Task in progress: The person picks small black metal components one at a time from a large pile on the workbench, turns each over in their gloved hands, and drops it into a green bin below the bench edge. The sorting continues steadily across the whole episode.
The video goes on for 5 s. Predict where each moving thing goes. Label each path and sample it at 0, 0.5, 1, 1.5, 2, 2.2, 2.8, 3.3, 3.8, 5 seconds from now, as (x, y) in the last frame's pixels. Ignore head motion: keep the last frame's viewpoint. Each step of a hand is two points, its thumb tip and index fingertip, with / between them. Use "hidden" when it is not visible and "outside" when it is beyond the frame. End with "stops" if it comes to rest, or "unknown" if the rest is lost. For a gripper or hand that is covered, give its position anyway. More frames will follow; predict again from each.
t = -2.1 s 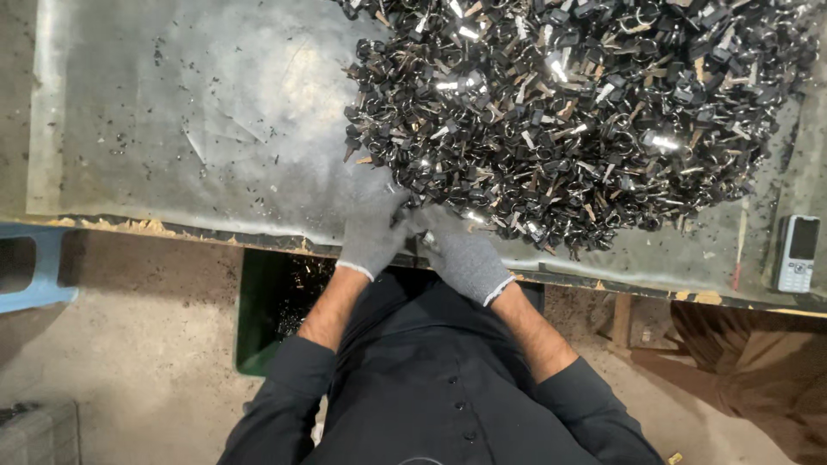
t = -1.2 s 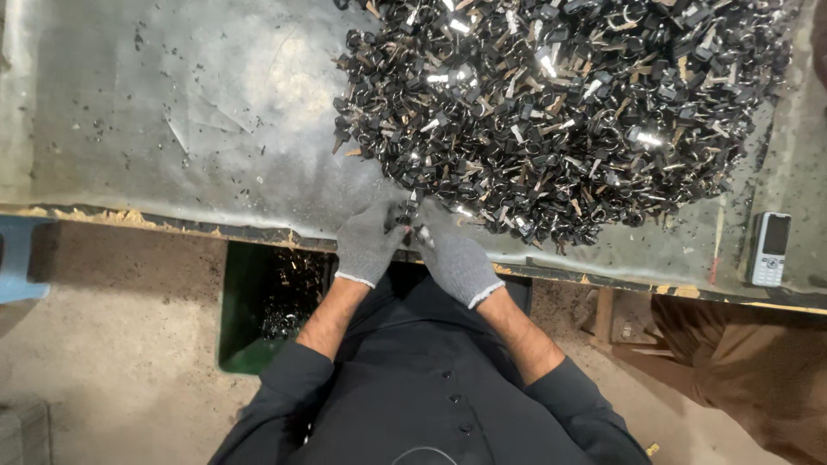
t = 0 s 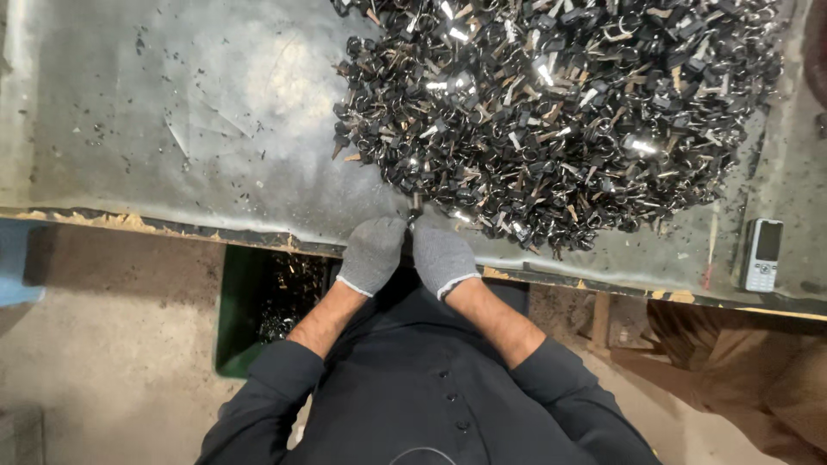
black-headed keys on ring: (415, 209) (414, 217) (409, 232) hidden hidden hidden hidden hidden hidden hidden
left hand: (407, 222)/(409, 217) (410, 230)/(410, 223) (405, 232)/(398, 237) (405, 221)/(383, 203) (413, 227)/(408, 215) (406, 228)/(404, 217) (404, 225)/(405, 215) (410, 224)/(408, 200) (406, 219)/(408, 218) (407, 222)/(407, 215)
right hand: (418, 229)/(416, 210) (418, 242)/(430, 220) (419, 234)/(429, 202) (426, 251)/(427, 209) (415, 242)/(426, 202) (409, 245)/(418, 216) (417, 225)/(419, 211) (425, 238)/(405, 195) (421, 228)/(420, 196) (414, 235)/(421, 215)

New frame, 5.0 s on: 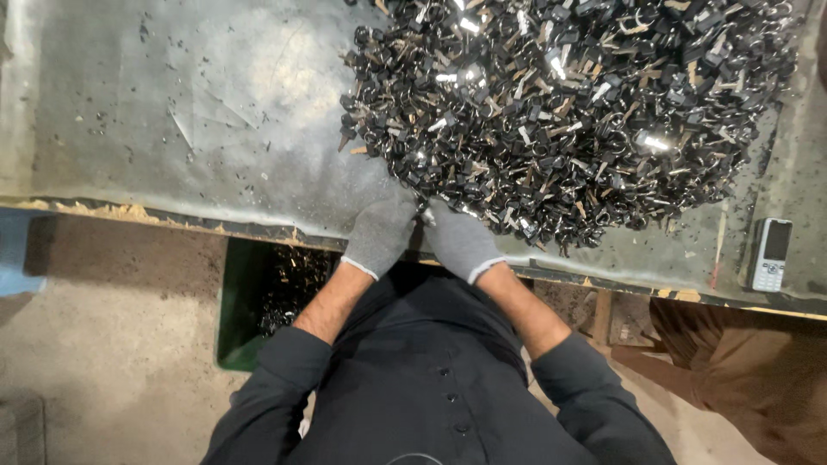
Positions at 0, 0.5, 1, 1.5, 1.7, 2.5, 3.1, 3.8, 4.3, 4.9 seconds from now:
right hand: (424, 228)/(431, 207) (439, 222)/(437, 205) (419, 228)/(434, 197) (421, 228)/(427, 213) (421, 227)/(419, 212) (425, 222)/(442, 213) (426, 230)/(435, 192) (425, 223)/(428, 186) (417, 239)/(429, 194) (423, 228)/(423, 205)

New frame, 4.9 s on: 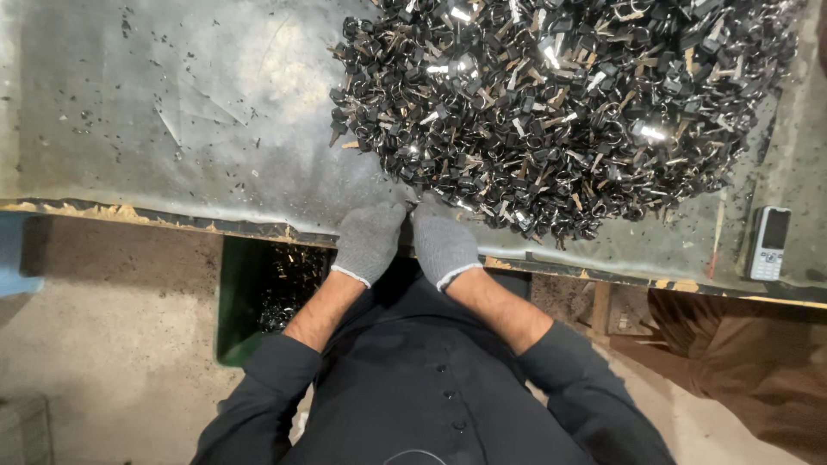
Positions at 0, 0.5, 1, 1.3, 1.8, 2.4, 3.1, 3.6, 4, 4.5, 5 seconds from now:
black-headed keys on ring: hidden hidden (417, 205) (414, 210) (407, 212) (409, 207) (403, 207) (399, 219) hidden hidden hidden
left hand: (400, 216)/(403, 208) (340, 222)/(343, 222) (413, 217)/(411, 209) (407, 219)/(406, 195) (402, 217)/(399, 183) (399, 215)/(404, 200) (400, 219)/(401, 200) (402, 223)/(393, 221) (388, 208)/(401, 186) (407, 209)/(394, 194) (400, 208)/(394, 195)
right hand: (418, 223)/(417, 200) (420, 233)/(426, 193) (420, 234)/(427, 195) (420, 238)/(425, 209) (418, 230)/(424, 208) (419, 219)/(426, 217) (413, 219)/(426, 210) (396, 231)/(403, 210) (405, 251)/(404, 235) (406, 231)/(420, 208) (405, 223)/(414, 204)

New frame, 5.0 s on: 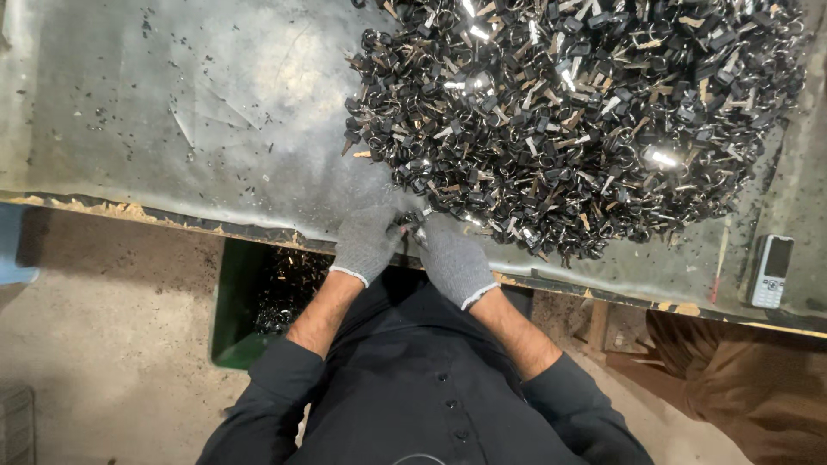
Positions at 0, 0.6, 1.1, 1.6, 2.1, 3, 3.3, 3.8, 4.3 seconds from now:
black-headed keys on ring: (411, 220) (414, 212) (414, 218) (406, 226) (409, 229) (406, 223) (393, 233) hidden hidden
left hand: (411, 223)/(406, 209) (405, 215)/(424, 195) (404, 219)/(427, 195) (402, 227)/(412, 202) (407, 234)/(397, 233) (404, 233)/(395, 236) (387, 245)/(378, 233) (425, 204)/(417, 204) (412, 237)/(417, 231)
right hand: (416, 239)/(425, 220) (418, 232)/(420, 220) (424, 224)/(427, 215) (403, 257)/(407, 250) (425, 241)/(423, 231) (398, 248)/(405, 240) (410, 241)/(428, 229) (431, 264)/(430, 214) (427, 260)/(427, 234)

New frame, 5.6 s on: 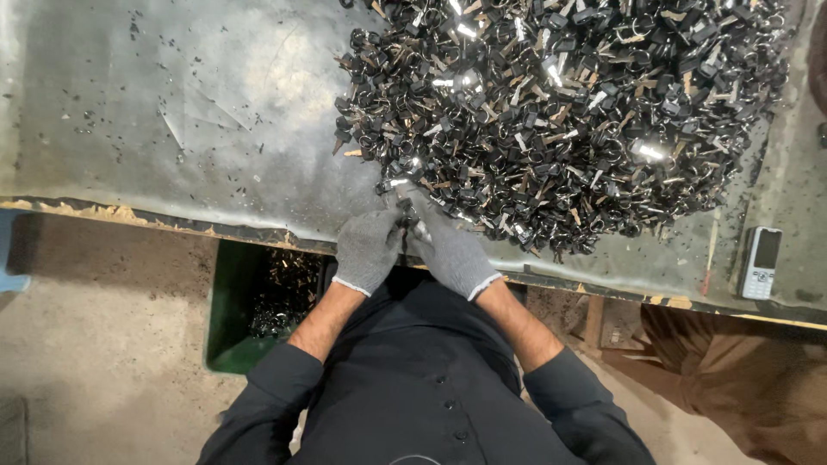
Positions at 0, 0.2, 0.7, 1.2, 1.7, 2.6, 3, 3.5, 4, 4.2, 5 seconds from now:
left hand: (403, 225)/(404, 206) (403, 222)/(403, 212) (405, 218)/(415, 203) (406, 217)/(412, 210) (409, 221)/(412, 213) (401, 226)/(399, 218) (403, 228)/(393, 229) (397, 218)/(411, 198) (403, 222)/(409, 205) (405, 217)/(418, 198) (405, 220)/(412, 211)
right hand: (409, 239)/(414, 187) (407, 226)/(410, 174) (417, 228)/(419, 207) (418, 220)/(426, 195) (412, 229)/(423, 215) (422, 239)/(416, 203) (408, 237)/(413, 199) (395, 257)/(401, 205) (408, 236)/(421, 211) (421, 223)/(430, 201) (413, 230)/(409, 195)

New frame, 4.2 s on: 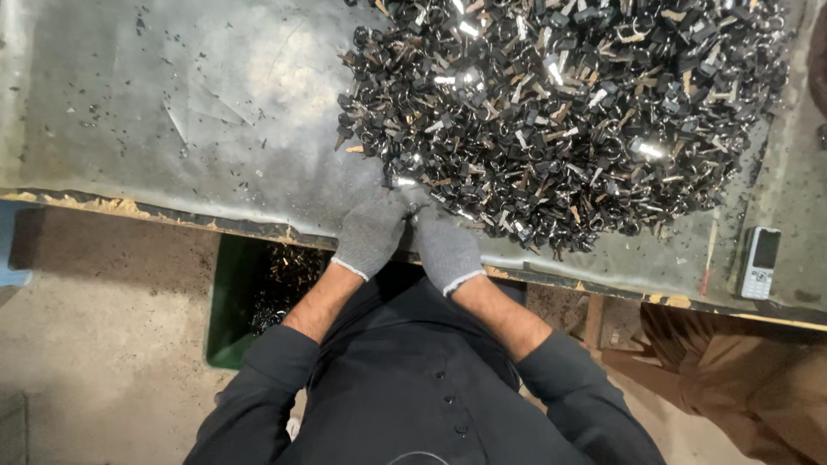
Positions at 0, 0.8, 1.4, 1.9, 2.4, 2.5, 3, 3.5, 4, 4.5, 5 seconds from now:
black-headed keys on ring: (411, 218) (411, 221) (402, 223) (403, 209) (386, 225) hidden hidden hidden hidden hidden hidden
black-headed keys on ring: (404, 182) (404, 182) (404, 182) (404, 182) (404, 182) (404, 182) (411, 220) (409, 214) (409, 213) (410, 218) (418, 207)
left hand: (406, 211)/(419, 192) (406, 214)/(413, 205) (398, 223)/(412, 198) (405, 227)/(399, 228) (366, 235)/(366, 227) (335, 231)/(339, 230) (419, 221)/(419, 207) (414, 218)/(413, 200) (405, 216)/(409, 197) (404, 214)/(406, 206) (409, 213)/(419, 188)
right hand: (423, 218)/(432, 196) (414, 224)/(410, 190) (402, 235)/(408, 212) (410, 236)/(415, 184) (410, 238)/(412, 188) (412, 237)/(418, 188) (420, 255)/(419, 224) (412, 228)/(423, 199) (413, 227)/(419, 201) (413, 216)/(419, 209) (418, 222)/(425, 202)

